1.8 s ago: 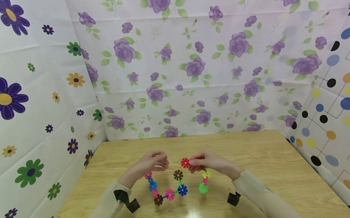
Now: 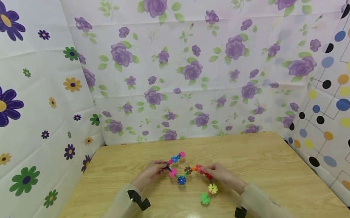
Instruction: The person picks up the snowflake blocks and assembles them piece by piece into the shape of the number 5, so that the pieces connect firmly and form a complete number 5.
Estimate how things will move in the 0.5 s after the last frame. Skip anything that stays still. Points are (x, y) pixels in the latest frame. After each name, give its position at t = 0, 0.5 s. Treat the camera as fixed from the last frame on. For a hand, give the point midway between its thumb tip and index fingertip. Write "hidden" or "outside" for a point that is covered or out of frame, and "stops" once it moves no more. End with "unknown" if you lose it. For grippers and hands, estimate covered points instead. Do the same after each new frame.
right hand: (199, 169) (198, 178)

